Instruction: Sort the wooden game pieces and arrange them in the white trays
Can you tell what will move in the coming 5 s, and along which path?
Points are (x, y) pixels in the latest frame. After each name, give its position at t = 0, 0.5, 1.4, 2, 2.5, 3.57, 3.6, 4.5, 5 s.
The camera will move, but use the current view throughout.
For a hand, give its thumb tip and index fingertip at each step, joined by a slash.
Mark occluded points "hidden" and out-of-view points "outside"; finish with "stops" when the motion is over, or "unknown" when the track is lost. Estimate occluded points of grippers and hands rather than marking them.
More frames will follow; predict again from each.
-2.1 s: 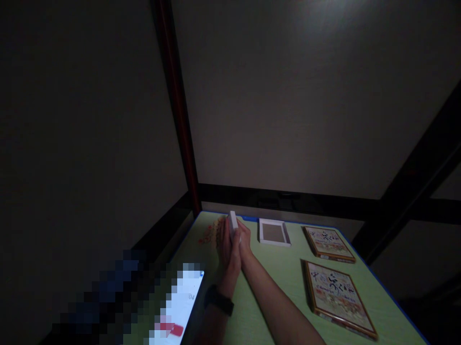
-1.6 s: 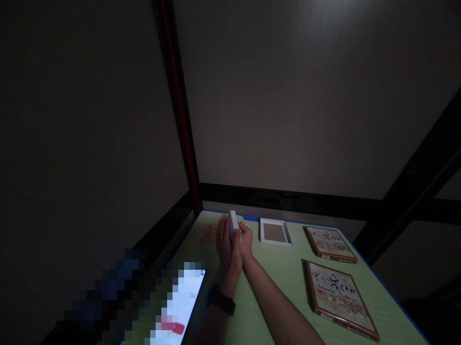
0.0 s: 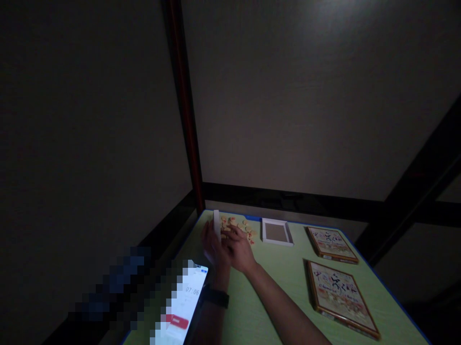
white square tray: (217, 226) (219, 227) (276, 231) (279, 231) (279, 231) (277, 231) (277, 231) (294, 272) (303, 277)
printed game box lid: (341, 297) (341, 297) (341, 297) (338, 288) (332, 241) stops
left hand: (210, 234)/(212, 224) (205, 229)/(210, 219) (264, 247)/(268, 239) (285, 272)/(295, 270) (283, 275)/(294, 277) (248, 267)/(248, 263) (246, 268)/(246, 264) (239, 265)/(241, 260) (232, 252)/(242, 244)
right hand: (223, 247)/(217, 247) (238, 229)/(232, 226) (291, 226)/(294, 230) (316, 285)/(316, 264) (313, 235)/(314, 228) (284, 245)/(281, 233) (283, 245)/(281, 232) (307, 298)/(298, 294) (308, 298)/(304, 287)

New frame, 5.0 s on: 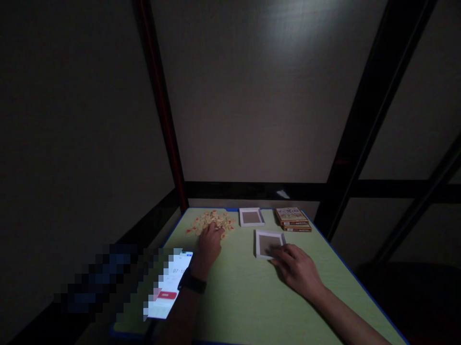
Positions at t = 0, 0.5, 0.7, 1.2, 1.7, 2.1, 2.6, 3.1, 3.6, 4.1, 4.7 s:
white square tray: (270, 244) (270, 239) (266, 240) stops
left hand: (214, 238)/(223, 231) (214, 237)/(223, 231) (215, 236)/(223, 230) (214, 228)/(217, 223) (218, 229)/(219, 223) (223, 233)/(224, 228) (220, 228)/(223, 224) (226, 244)/(227, 238) (215, 229)/(216, 230) (217, 237)/(217, 232) unknown
right hand: (274, 259)/(273, 253) (279, 252)/(273, 250) (279, 255)/(268, 251) (262, 255)/(251, 249) (225, 238)/(223, 236) (228, 239)/(225, 229) (238, 230)/(232, 227) (237, 241)/(235, 239) (232, 230)/(231, 235) (228, 236)/(222, 228) (231, 231)/(229, 234)

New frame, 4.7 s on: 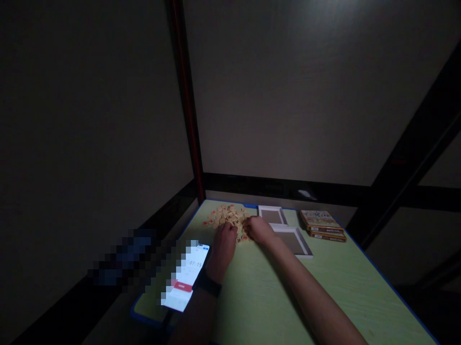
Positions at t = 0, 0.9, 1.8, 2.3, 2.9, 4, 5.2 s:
right hand: (249, 228)/(246, 232) (240, 231)/(236, 231) (257, 231)/(251, 234) unknown

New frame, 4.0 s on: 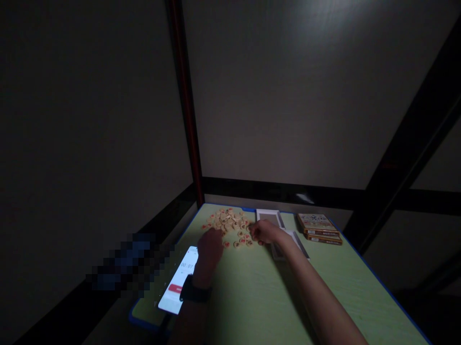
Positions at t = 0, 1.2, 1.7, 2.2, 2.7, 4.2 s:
left hand: (217, 239)/(221, 237) (229, 237)/(236, 235) (232, 239)/(240, 236) (231, 242)/(236, 235) (234, 248)/(236, 237) (233, 248)/(233, 234)
right hand: (260, 240)/(252, 241) (260, 237)/(249, 236) (261, 237)/(250, 239) (256, 235)/(246, 237) (248, 239)/(238, 233) (249, 239)/(240, 234)

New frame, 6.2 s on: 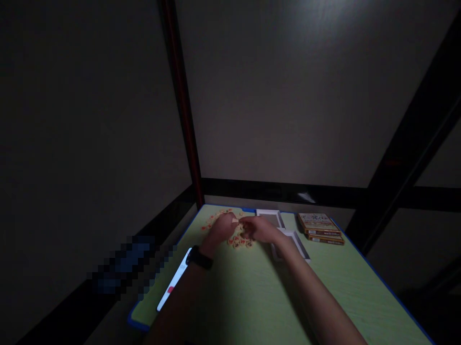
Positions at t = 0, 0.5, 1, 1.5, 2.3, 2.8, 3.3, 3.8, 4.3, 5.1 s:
right hand: (249, 234)/(239, 228) (237, 231)/(232, 226) (245, 231)/(240, 225) (247, 259)/(244, 256) (246, 246)/(242, 245) (231, 243)/(223, 238) (238, 244)/(232, 242) (236, 256)/(234, 253) (244, 224)/(237, 224) unknown

